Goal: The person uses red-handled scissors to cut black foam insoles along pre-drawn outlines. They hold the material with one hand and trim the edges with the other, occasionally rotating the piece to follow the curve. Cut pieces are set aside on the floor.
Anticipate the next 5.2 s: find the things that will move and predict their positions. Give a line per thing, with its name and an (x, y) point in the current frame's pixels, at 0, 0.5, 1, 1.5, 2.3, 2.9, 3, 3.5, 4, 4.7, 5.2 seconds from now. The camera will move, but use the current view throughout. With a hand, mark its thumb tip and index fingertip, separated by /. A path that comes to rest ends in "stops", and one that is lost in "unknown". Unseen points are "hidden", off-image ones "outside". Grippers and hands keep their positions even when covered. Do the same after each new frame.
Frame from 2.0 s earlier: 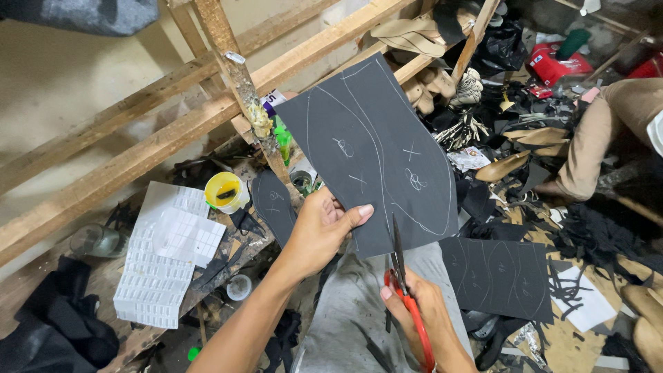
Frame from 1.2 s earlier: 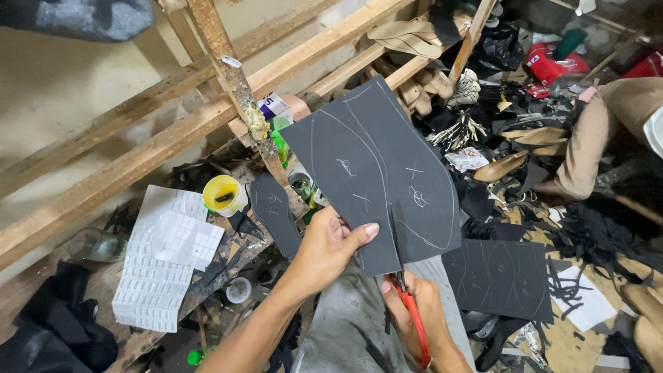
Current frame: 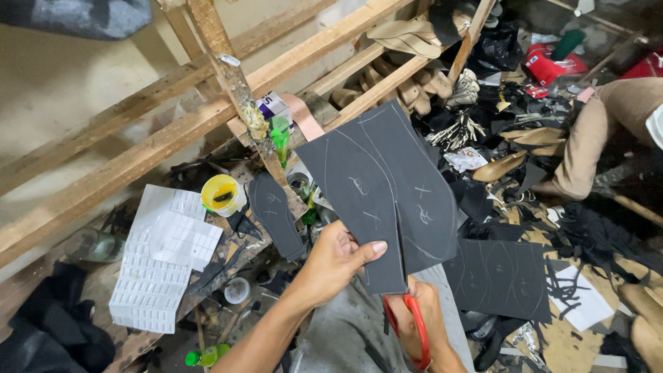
red-handled scissors: (405, 294) (414, 285) (415, 290) (415, 288) (415, 288) (416, 290) (416, 291) (417, 293) (417, 294) (422, 295) (423, 294)
black foam insole piece: (363, 207) (376, 231) (381, 237) (378, 257) (376, 266) (375, 278) (373, 278) (376, 289) (371, 295) (365, 302) (359, 307)
black foam insole piece: (420, 190) (426, 209) (426, 216) (431, 231) (427, 231) (424, 234) (424, 233) (428, 242) (431, 249) (434, 254) (434, 259)
left hand: (382, 245)/(383, 226) (382, 239)/(383, 231) (385, 240)/(388, 234) (381, 235)/(381, 232) (383, 245)/(382, 244) (383, 256)/(381, 248) (383, 256)/(381, 247) (384, 234)/(385, 237) (387, 242)/(388, 243) (393, 253)/(395, 256) (396, 263)/(397, 265)
right hand: (388, 290)/(391, 303) (405, 289)/(399, 276) (400, 294)/(396, 301) (405, 288)/(399, 286) (399, 283)/(403, 303) (398, 284)/(407, 304) (400, 287)/(409, 307) (403, 292)/(401, 288) (400, 292)/(399, 302) (404, 293)/(408, 309) (405, 289)/(407, 304)

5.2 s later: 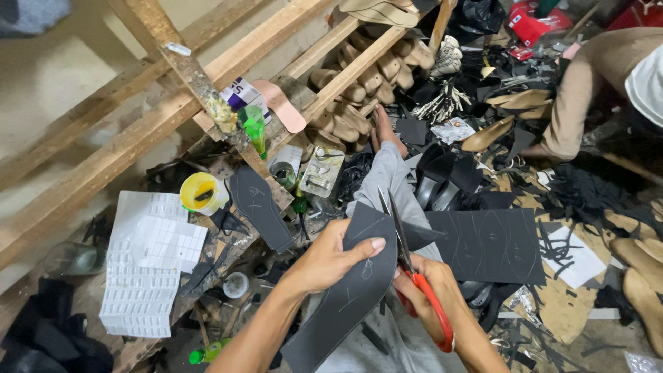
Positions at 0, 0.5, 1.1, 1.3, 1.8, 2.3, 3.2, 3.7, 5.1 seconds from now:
red-handled scissors: (412, 273) (416, 274) (420, 277) (424, 281) (416, 275) (409, 285) (416, 286) stops
black foam insole piece: (348, 292) (340, 294) (331, 292) (328, 286) (337, 237) (326, 237) (328, 219) (330, 211) (342, 211)
black foam insole piece: (421, 236) (422, 244) (423, 251) hidden hidden hidden (437, 269) stops
left hand: (381, 244)/(384, 246) (381, 252)/(385, 254) (377, 260)/(378, 260) (374, 250)/(377, 255) (378, 251)/(378, 238) (379, 236)/(374, 235) (379, 238)/(375, 232) (380, 239)/(375, 226) (385, 254)/(381, 237)
right hand: (393, 270)/(398, 284) (395, 272)/(405, 289) (399, 279)/(416, 300) (407, 284)/(429, 307) (398, 277)/(407, 299) (390, 283)/(393, 297) (395, 285)/(407, 308) (396, 286)/(412, 309) (399, 287)/(414, 314)

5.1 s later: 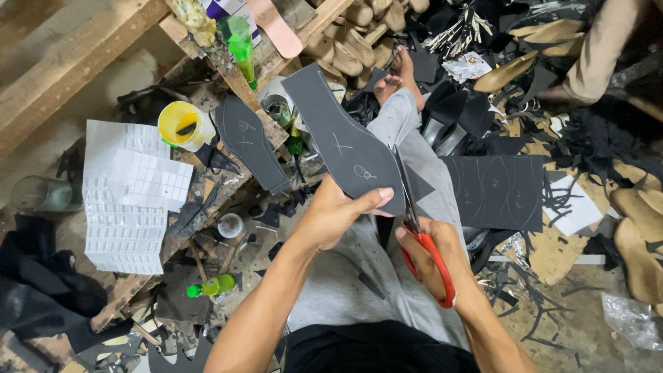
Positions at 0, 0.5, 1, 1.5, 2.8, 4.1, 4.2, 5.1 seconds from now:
black foam insole piece: (342, 144) (351, 149) (361, 150) (365, 151) (369, 168) (369, 187) (371, 189) (375, 201)
left hand: (387, 192)/(384, 174) (388, 188)/(387, 178) (383, 188)/(381, 172) (381, 176)/(380, 165) (381, 193)/(381, 180) (367, 168)/(373, 166) (369, 169)/(374, 167) (373, 181)/(377, 183)
right hand: (399, 228)/(413, 255) (395, 227)/(408, 245) (402, 230)/(413, 248) (391, 229)/(395, 237) (388, 232)/(396, 239) (395, 239)/(393, 246) (397, 236)/(393, 243) (399, 243)/(393, 250)

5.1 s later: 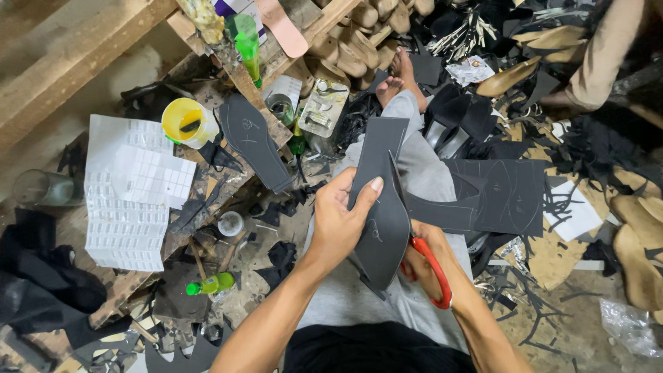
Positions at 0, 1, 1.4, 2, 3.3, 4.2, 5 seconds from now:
red-handled scissors: (414, 242) (431, 269) (416, 232) (394, 184) (420, 212) (490, 201) (396, 220)
black foam insole piece: (379, 203) (382, 224) (386, 223) (382, 240) (214, 141) (235, 119) (235, 119)
black foam insole piece: (443, 213) (443, 213) (443, 213) (443, 213) (443, 213) (417, 202) (308, 171)
left hand: (378, 183)/(381, 185) (383, 181)/(386, 182) (381, 179)/(385, 178) (379, 175)/(384, 170) (273, 174)/(250, 160) (389, 218)/(390, 212) (371, 175)/(345, 167)
right hand: (401, 245)/(395, 252) (398, 222)/(392, 231) (390, 230)/(389, 236) (384, 230)/(386, 238) (405, 215)/(410, 228) (450, 203)/(464, 202) (381, 237)/(381, 222)

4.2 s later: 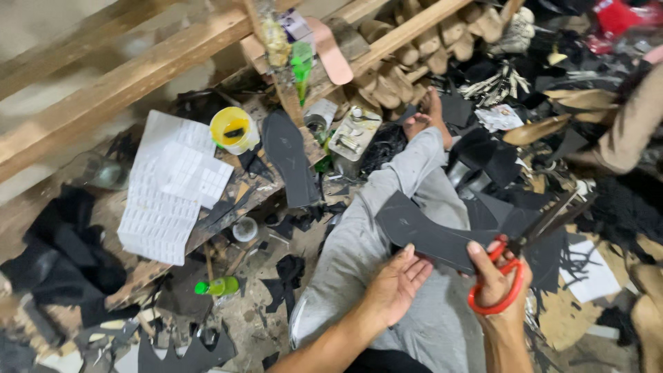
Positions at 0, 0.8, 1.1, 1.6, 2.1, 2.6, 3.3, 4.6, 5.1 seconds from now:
red-handled scissors: (513, 252) (418, 255) (420, 257) (426, 251) (423, 256) (418, 272) (415, 265) (419, 262) (425, 278)
black foam insole piece: (440, 240) (343, 195) (343, 195) (351, 202) (351, 204) (388, 144) (392, 147) (397, 175) (392, 192)
left hand: (407, 251)/(409, 245) (401, 208)/(377, 196) (400, 210)/(373, 193) (407, 218)/(388, 202) (403, 220)/(385, 206) (385, 188)/(382, 158) (390, 195)/(387, 166) (398, 225)/(396, 195) (394, 205)/(392, 186)
right hand: (472, 246)/(486, 248) (401, 269)/(403, 254) (402, 262)/(401, 259) (409, 250)/(406, 259) (410, 252)/(407, 271) (400, 275)/(404, 274) (399, 264)/(405, 280) (399, 255)/(406, 272) (403, 262)/(408, 271)

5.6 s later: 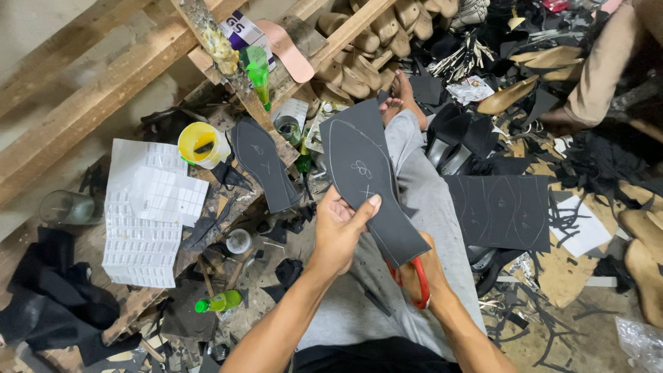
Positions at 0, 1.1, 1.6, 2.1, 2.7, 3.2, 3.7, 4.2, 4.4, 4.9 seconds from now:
red-handled scissors: (416, 267) (423, 287) (407, 240) (406, 237) (403, 243) (406, 244) (405, 238) (405, 237) (406, 238) (403, 232)
black foam insole piece: (368, 186) (369, 207) (371, 218) (372, 226) (365, 231) (363, 244) (362, 252) (358, 256) (355, 252) (351, 263)
left hand: (375, 200)/(369, 184) (372, 191)/(365, 180) (374, 201)/(369, 188) (377, 209)/(372, 191) (368, 190)/(366, 179) (369, 196)/(373, 185) (376, 196)/(382, 199) (378, 200)/(385, 202) (375, 195)/(380, 196) (380, 208)/(388, 205)
right hand: (392, 241)/(395, 260) (392, 251)/(395, 254) (398, 240)/(404, 253) (393, 236)/(400, 258) (391, 247)/(398, 265) (391, 246)/(400, 267) (388, 240)/(398, 257) (388, 239)/(397, 257) (392, 247)/(396, 261) (390, 239)/(393, 246)

